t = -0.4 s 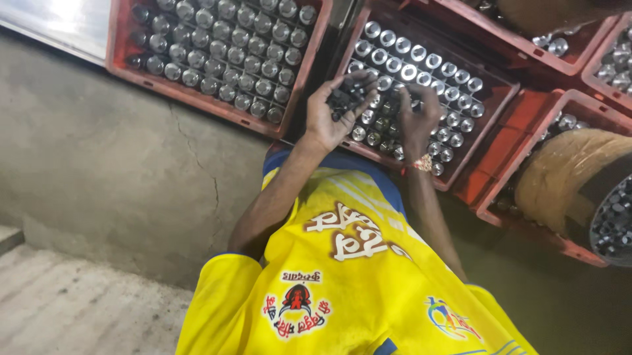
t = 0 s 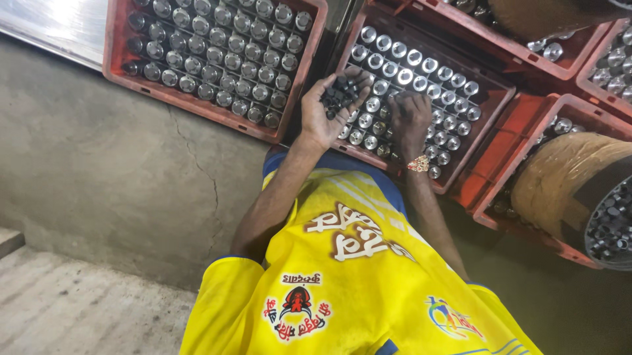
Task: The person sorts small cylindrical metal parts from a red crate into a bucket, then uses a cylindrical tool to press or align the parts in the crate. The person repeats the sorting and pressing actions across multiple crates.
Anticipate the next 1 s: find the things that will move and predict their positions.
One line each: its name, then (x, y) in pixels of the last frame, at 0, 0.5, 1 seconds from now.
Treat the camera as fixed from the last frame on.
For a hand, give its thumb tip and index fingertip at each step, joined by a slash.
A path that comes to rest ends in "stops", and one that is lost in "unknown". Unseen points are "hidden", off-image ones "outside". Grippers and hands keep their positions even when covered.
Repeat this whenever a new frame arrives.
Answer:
left hand: (330, 76)/(355, 72) (329, 75)/(354, 71) (327, 89)/(351, 83)

